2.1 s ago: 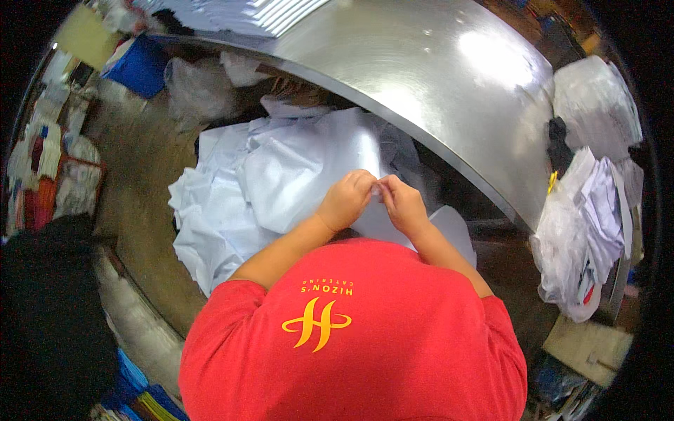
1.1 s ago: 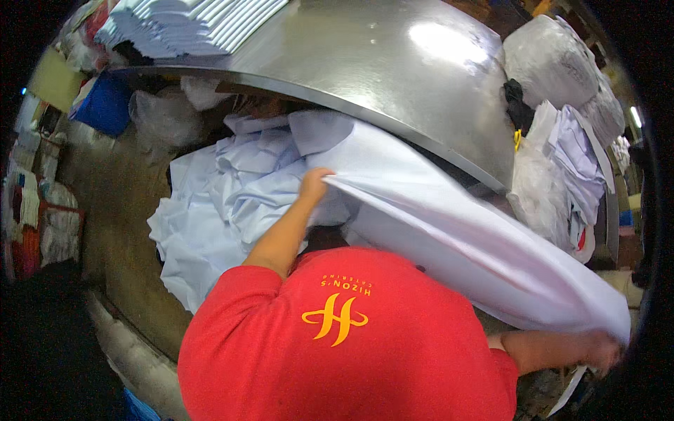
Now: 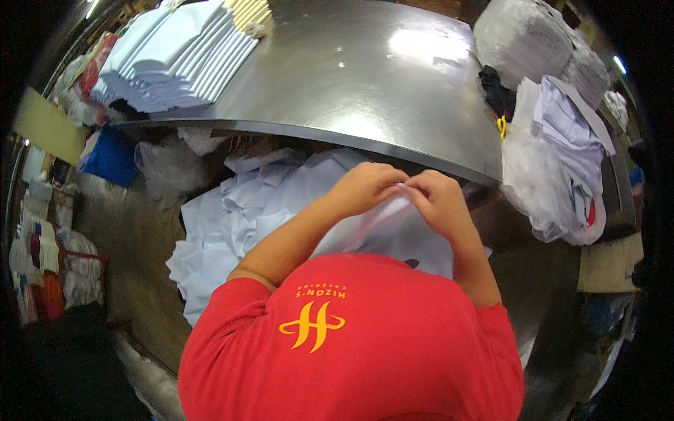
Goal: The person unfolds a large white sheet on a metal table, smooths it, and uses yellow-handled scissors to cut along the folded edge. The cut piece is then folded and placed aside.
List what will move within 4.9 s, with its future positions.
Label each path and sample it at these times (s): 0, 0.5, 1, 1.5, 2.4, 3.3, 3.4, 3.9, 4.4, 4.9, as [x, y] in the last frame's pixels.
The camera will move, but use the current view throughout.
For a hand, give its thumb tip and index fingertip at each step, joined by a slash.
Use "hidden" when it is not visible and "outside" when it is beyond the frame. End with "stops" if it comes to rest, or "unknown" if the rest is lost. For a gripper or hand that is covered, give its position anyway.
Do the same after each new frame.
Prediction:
large white sheet: [384, 223] [375, 213] [419, 190] [373, 201] [319, 170] [321, 163] [342, 166] [371, 183] [316, 184] [348, 210]
left hand: [397, 195]/[404, 181] [422, 196]/[433, 191] [315, 159]/[322, 149] [201, 176]/[201, 173] [199, 135]/[197, 136] [215, 128]/[213, 128] [213, 127]/[210, 126] [275, 136]/[273, 134] [349, 199]/[347, 197] [308, 220]/[308, 213]
right hand: [412, 191]/[412, 189] [441, 195]/[438, 191] [597, 201]/[596, 196] [549, 217]/[548, 215] [511, 195]/[515, 197] [514, 198]/[518, 202] [512, 199]/[515, 203] [500, 183]/[504, 184] [356, 201]/[353, 194] [428, 190]/[423, 181]

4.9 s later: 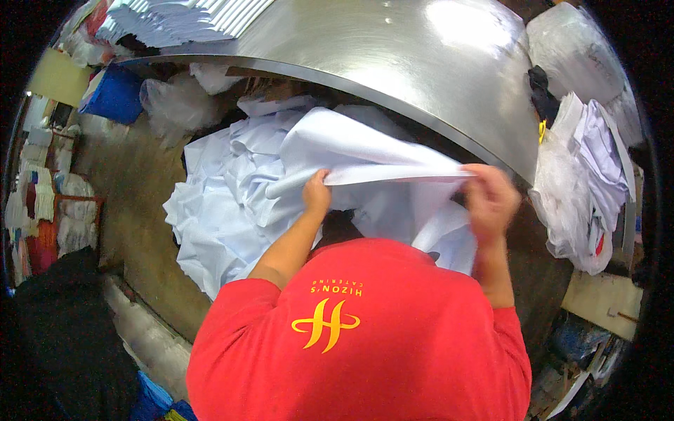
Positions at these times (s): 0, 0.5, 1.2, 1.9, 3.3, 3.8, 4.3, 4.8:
large white sheet: [379, 179] [491, 222] [322, 119] [400, 179] [331, 121] [334, 119] [385, 138] [344, 137]
left hand: [327, 178]/[328, 171] [358, 191]/[364, 190] unknown

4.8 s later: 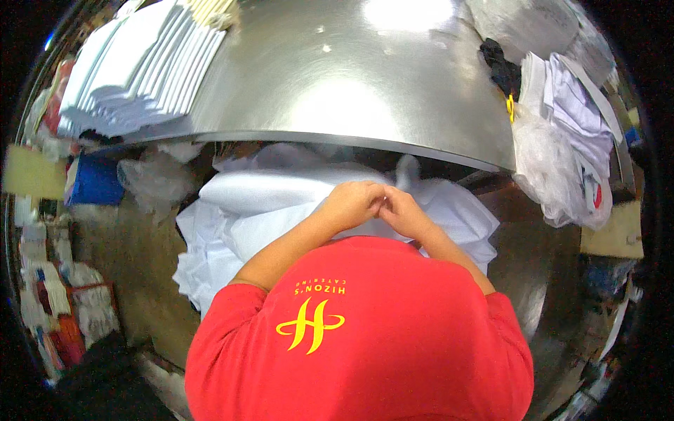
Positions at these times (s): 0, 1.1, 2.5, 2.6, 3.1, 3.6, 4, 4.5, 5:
large white sheet: [316, 195] [459, 243] [344, 179] [332, 175] [309, 168] [310, 167] [369, 174] [337, 193] [344, 244]
left hand: [375, 204]/[375, 198] [295, 214]/[297, 207] [187, 155]/[184, 154] [192, 151]/[189, 150] [192, 144]/[191, 144] [192, 138]/[190, 139] [186, 137]/[183, 139] [226, 144]/[226, 141] [293, 213]/[291, 211]
right hand: [382, 208]/[374, 190] [635, 286]/[635, 291] [516, 173]/[518, 178] [517, 173]/[521, 179] [523, 178]/[526, 181] [522, 179]/[525, 183] [518, 180]/[521, 182] [533, 228]/[536, 227] [303, 213]/[283, 205]

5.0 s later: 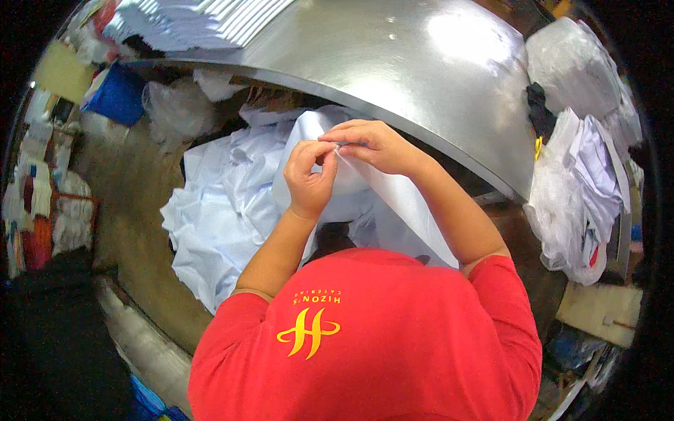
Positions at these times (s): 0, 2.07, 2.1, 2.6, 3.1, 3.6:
large white sheet: [369, 195] [390, 202] [393, 203] [500, 236] [513, 220] [484, 248]
left hand: [330, 150]/[330, 145] [335, 197]/[332, 190] [336, 197]/[333, 191] [384, 190]/[390, 185] [308, 64]/[335, 43] [414, 209]/[431, 197]
right hand: [341, 150]/[325, 136] [453, 130]/[454, 127] [461, 130]/[461, 127] [638, 265]/[637, 260] [610, 287]/[609, 278] [558, 198]/[558, 189]

